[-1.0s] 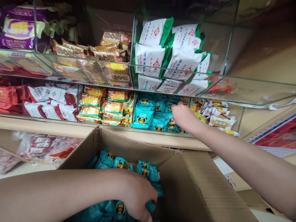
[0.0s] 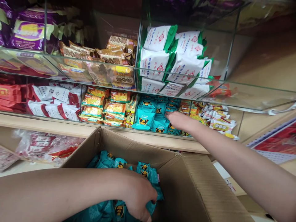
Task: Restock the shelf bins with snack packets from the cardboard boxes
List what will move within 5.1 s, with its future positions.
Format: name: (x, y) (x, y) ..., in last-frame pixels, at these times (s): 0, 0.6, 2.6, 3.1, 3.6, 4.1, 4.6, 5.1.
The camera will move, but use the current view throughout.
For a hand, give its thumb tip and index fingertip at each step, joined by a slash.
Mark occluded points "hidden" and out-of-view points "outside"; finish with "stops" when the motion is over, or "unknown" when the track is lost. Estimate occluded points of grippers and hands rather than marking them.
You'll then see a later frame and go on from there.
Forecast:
teal snack packet: (173, 128) (173, 128) (173, 128) (173, 128) (173, 128) (165, 127) (170, 115) (169, 112)
left hand: outside/(156, 203) (139, 219)/(156, 213) (140, 220)/(150, 211) outside/(154, 207) outside/(155, 205) (157, 214)/(161, 189) (156, 205)/(159, 187) (151, 212)/(152, 193)
right hand: (173, 119)/(167, 120) (150, 101)/(154, 100) (161, 104)/(159, 105) (159, 110)/(161, 105) unknown

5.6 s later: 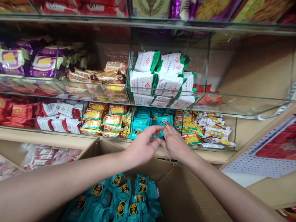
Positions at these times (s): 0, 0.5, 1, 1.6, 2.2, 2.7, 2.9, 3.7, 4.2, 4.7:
teal snack packet: (165, 121) (169, 118) (171, 119) (171, 120) (173, 120) (169, 121) (169, 121) (169, 121) hidden hidden
teal snack packet: hidden hidden hidden hidden hidden (144, 126) (144, 127) (176, 148) (169, 116) hidden
left hand: (160, 139)/(164, 128) (167, 118)/(162, 111) (163, 116)/(166, 115) (160, 134)/(161, 134) (174, 114)/(170, 114) (140, 138)/(145, 126) (138, 134)/(143, 125) (175, 148)/(175, 136) (169, 113)/(166, 111) unknown
right hand: (159, 138)/(163, 126) (156, 143)/(162, 128) (153, 141)/(163, 125) (158, 145)/(166, 129) (161, 145)/(166, 129) (157, 141)/(158, 132) (153, 136)/(152, 127) (186, 149)/(183, 142) (186, 174)/(179, 173) (181, 181)/(175, 184)

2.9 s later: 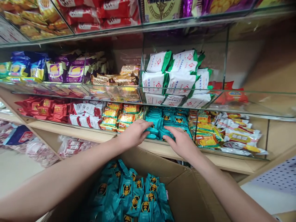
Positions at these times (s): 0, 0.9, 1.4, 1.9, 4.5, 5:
open cardboard box: (146, 188) (146, 188) (146, 188) (146, 188) outside (158, 191)
teal snack packet: (154, 125) (187, 148) (181, 115) hidden (180, 118) (180, 118)
left hand: (149, 132)/(154, 124) (186, 148)/(187, 137) (181, 112)/(178, 110) unknown
right hand: (164, 135)/(163, 127) (198, 149)/(195, 143) (198, 177)/(191, 175) (192, 183)/(187, 185) unknown

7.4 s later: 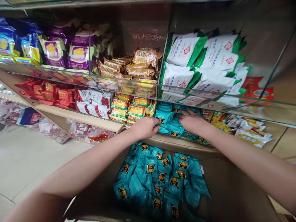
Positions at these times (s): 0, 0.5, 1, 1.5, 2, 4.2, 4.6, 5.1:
teal snack packet: hidden hidden (174, 174) (176, 142) (175, 138) (182, 109) (177, 111) hidden
left hand: (160, 128)/(160, 126) (159, 125)/(160, 125) (158, 124)/(160, 125) (175, 142)/(178, 128) (175, 138)/(170, 127) (181, 114)/(181, 108) (175, 117)/(172, 112) (190, 112)/(190, 110)
right hand: (184, 122)/(181, 123) (180, 189)/(174, 179) (178, 195)/(170, 190) (180, 138)/(179, 135) (181, 141)/(186, 139) (189, 132)/(187, 133) (188, 134)/(186, 135) (187, 135)/(186, 136)

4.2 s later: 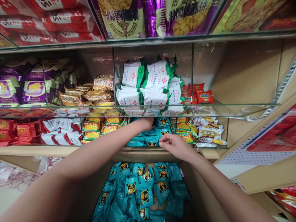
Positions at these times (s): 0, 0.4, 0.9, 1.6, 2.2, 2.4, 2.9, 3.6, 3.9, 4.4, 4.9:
teal snack packet: hidden hidden hidden hidden hidden hidden (137, 130) (135, 136) (136, 135) (138, 128) (142, 126)
left hand: (155, 126)/(155, 120) (149, 131)/(148, 126) (162, 122)/(163, 120) (153, 123)/(155, 124) (159, 130)/(157, 119) (152, 132)/(147, 119) (143, 146)/(143, 133) (142, 170)/(145, 149) stops
right hand: (161, 143)/(160, 144) (160, 145)/(160, 146) (159, 146)/(159, 147) (159, 147)/(160, 148) (160, 147)/(159, 148) (159, 147)/(160, 148) (158, 148)/(158, 148) (142, 136)/(144, 125) (142, 137)/(144, 125) (139, 134)/(143, 125) (145, 129)/(147, 123)

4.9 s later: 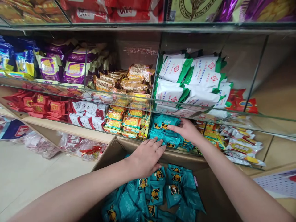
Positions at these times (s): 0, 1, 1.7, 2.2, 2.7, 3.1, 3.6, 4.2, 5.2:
teal snack packet: (166, 123) (173, 123) (171, 122) (171, 122) (172, 122) (173, 121) (172, 120) (174, 123) (175, 123)
right hand: (168, 126)/(169, 120) (173, 123)/(172, 119) (172, 127)/(167, 120) (172, 128)/(168, 121) (173, 129)/(170, 120) (174, 128)/(172, 118) (171, 122)/(169, 115) (183, 127)/(182, 121) (174, 131)/(179, 120)

